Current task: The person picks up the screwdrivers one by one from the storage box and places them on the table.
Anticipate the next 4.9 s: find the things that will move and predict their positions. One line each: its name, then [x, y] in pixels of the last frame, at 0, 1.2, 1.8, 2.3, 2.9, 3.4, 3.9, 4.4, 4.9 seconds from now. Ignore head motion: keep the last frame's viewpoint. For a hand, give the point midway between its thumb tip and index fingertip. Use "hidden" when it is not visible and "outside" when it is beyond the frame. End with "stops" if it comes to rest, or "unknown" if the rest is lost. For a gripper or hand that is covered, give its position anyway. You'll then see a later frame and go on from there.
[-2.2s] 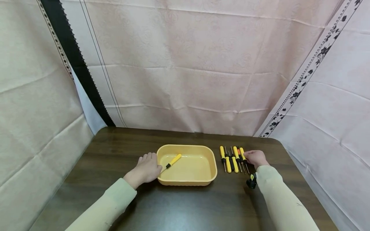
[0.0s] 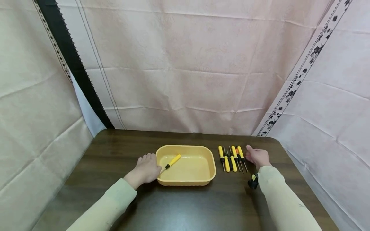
yellow and black screwdriver: [171, 163] [171, 163] [171, 163] [171, 163] [171, 165] [178, 167] [179, 166] [184, 156] [199, 148]
right hand: [247, 148] [198, 141] [181, 154] [175, 157] [174, 159] [176, 160] [177, 161] [181, 148] [196, 141]

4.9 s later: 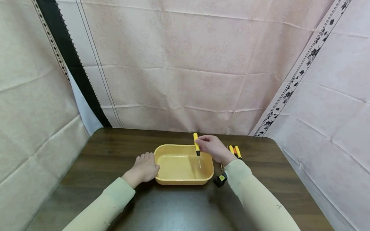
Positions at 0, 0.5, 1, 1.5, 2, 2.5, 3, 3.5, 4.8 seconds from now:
yellow and black screwdriver: [197, 148] [214, 146] [229, 147] [241, 150] [247, 158] [247, 159] [248, 160] [244, 157] [243, 156]
right hand: [195, 141] [212, 139] [227, 140] [240, 143] [245, 153] [244, 155] [247, 158] [242, 155] [242, 156]

